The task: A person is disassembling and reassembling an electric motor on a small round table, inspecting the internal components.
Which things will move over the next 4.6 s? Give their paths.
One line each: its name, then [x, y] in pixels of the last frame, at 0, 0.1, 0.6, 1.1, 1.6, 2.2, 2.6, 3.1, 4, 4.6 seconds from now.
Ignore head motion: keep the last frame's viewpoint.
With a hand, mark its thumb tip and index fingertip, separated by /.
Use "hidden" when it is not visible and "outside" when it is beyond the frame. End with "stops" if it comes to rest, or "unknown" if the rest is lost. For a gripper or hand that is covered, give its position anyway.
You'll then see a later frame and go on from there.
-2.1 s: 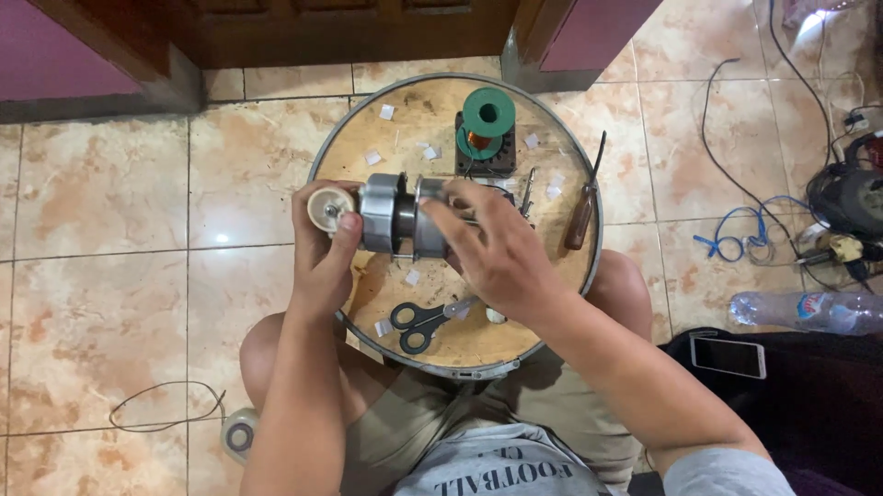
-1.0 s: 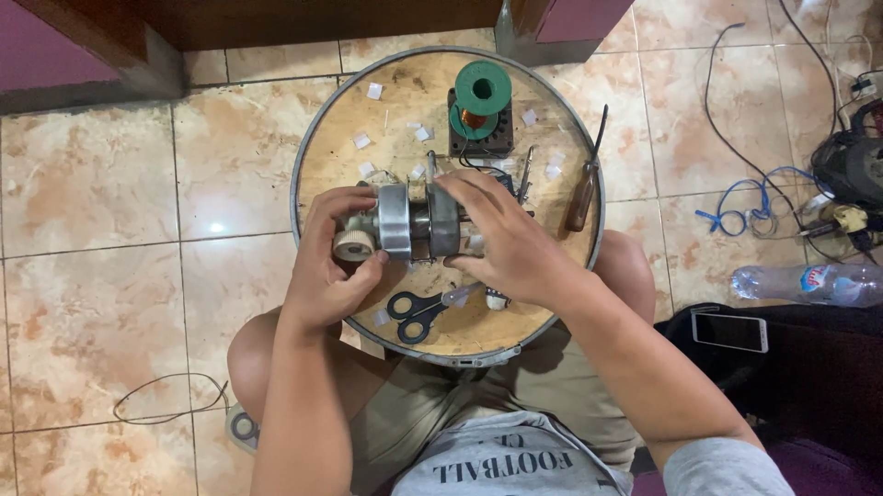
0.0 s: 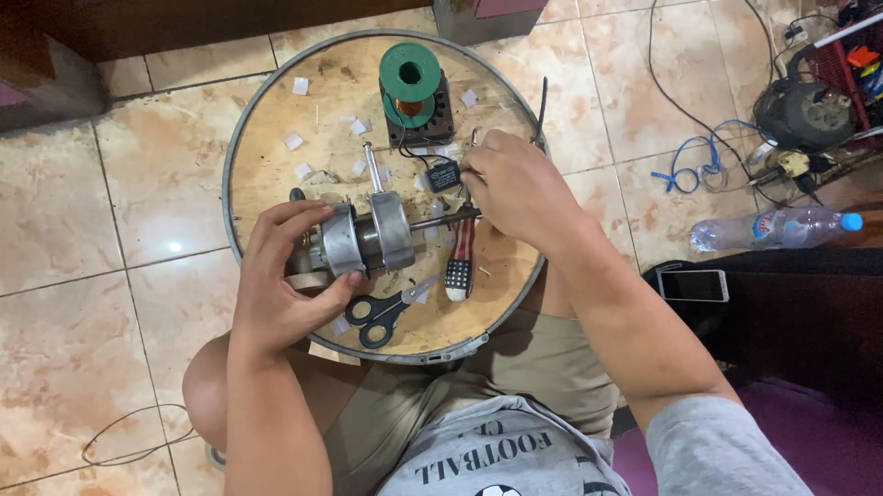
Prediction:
thin metal bolt: hidden hidden hidden [460, 174] [412, 257] [403, 309] [402, 314] [347, 279] [353, 221] [361, 233]
left hand: [363, 274]/[332, 208] [363, 276]/[330, 208] [354, 276]/[324, 206] [341, 262]/[312, 193] [376, 293]/[356, 276] [396, 311]/[391, 311] [400, 320]/[391, 307] [345, 295]/[331, 272] [342, 240]/[327, 215] [340, 247]/[338, 237]
right hand: [468, 177]/[470, 172] [466, 181]/[473, 171] [467, 187]/[472, 178] [473, 188]/[473, 172] [428, 268]/[423, 245] [421, 322]/[418, 307] [424, 323]/[420, 308] [375, 287]/[367, 271] [380, 229]/[372, 213] [390, 240]/[383, 223]

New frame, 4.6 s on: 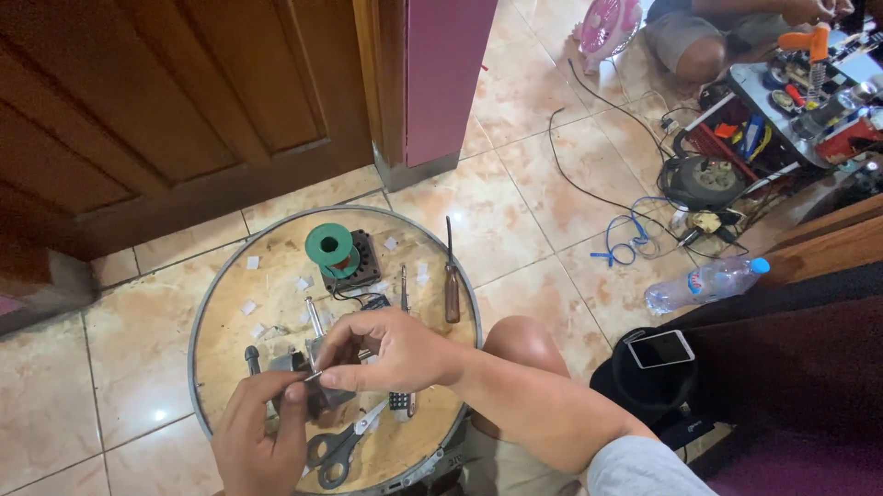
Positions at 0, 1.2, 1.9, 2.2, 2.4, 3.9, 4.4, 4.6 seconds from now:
left hand: [299, 390]/[296, 381] [311, 388]/[306, 374] [321, 400]/[311, 383] [312, 393]/[307, 383] [293, 391]/[308, 386] [286, 385]/[310, 402] [285, 380]/[305, 399] [281, 382]/[302, 409]
right hand: [332, 382]/[325, 367] [338, 379]/[327, 366] [339, 382]/[328, 371] [339, 386]/[329, 373] [326, 387]/[318, 377] [325, 380]/[316, 377] [322, 372]/[311, 368] [321, 387]/[308, 386]

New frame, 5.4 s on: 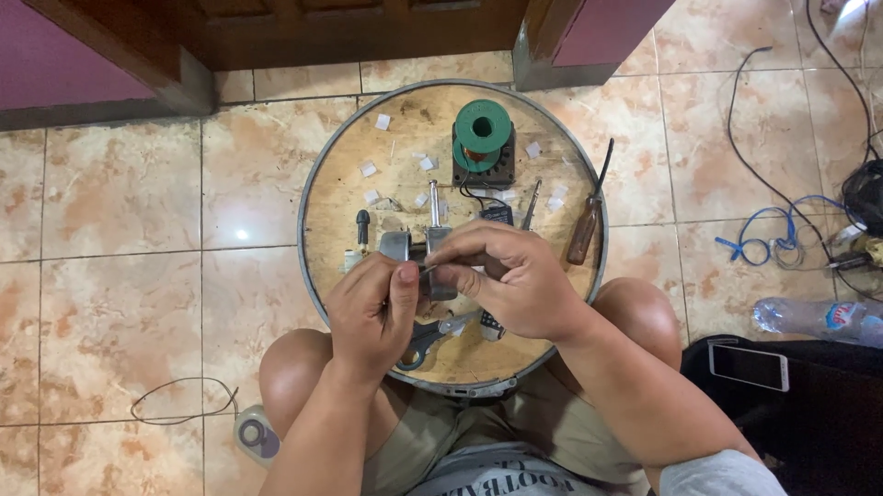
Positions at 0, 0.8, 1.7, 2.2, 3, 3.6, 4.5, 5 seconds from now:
thin metal bolt: [426, 269] [424, 257] [364, 272] [397, 303] [418, 295] [425, 296] [430, 292] [434, 291]
left hand: [404, 259]/[419, 297] [415, 276]/[403, 269] [368, 276]/[353, 270] [383, 296]/[389, 295] [407, 288]/[411, 286] [403, 296]/[410, 292] [408, 296]/[415, 284] [423, 296]/[422, 287]
right hand: [446, 269]/[435, 258] [439, 272]/[435, 263] [481, 236]/[495, 224] [484, 251]/[490, 242] [471, 276]/[472, 261] [448, 287]/[442, 284] stops

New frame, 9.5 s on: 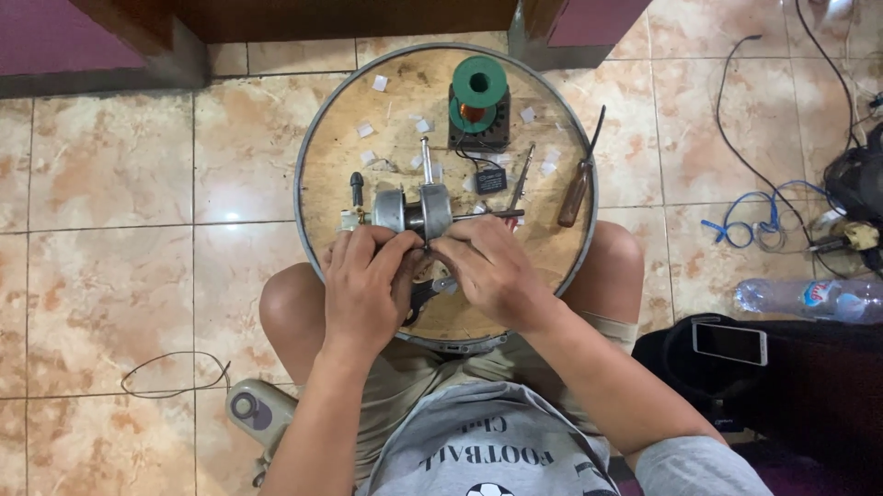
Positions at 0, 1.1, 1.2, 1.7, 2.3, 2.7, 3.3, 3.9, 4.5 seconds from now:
silver electric fan motor: [413, 214] [413, 208] [412, 209] [411, 214] [419, 211] [444, 211] stops
thin metal bolt: [425, 247] [421, 241] [421, 242] [422, 244] [431, 241] [459, 243] stops
left hand: [420, 243]/[418, 239] [416, 246]/[416, 244] [415, 246]/[415, 243] [417, 247]/[415, 244] [424, 240]/[424, 239] [451, 241]/[449, 240] stops
right hand: [430, 247]/[428, 247] [438, 242]/[432, 237] [437, 240]/[431, 237] [429, 246]/[427, 237] [438, 246]/[439, 236] [466, 247]/[465, 236] stops

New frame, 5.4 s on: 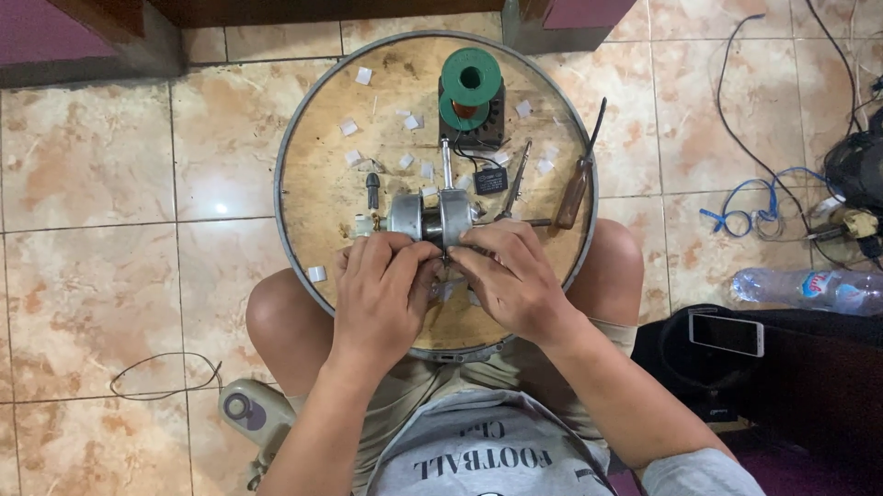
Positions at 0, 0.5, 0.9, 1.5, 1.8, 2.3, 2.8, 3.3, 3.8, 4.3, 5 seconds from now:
left hand: [434, 253]/[434, 253] [439, 259]/[437, 257] [435, 256]/[435, 256] [438, 256]/[436, 254] [436, 264]/[429, 247] [425, 262]/[423, 266] [428, 262]/[422, 268] [430, 261]/[423, 265] [430, 265]/[422, 272] [431, 262]/[422, 254] [439, 254]/[437, 252]
right hand: [449, 257]/[447, 252] [450, 256]/[446, 253] [450, 259]/[453, 252] [454, 261]/[446, 250] [455, 258]/[454, 251] [451, 261]/[454, 255] [451, 260]/[456, 254] [453, 255]/[459, 238] [461, 245]/[459, 223] [456, 258]/[453, 252] [452, 260]/[459, 256]

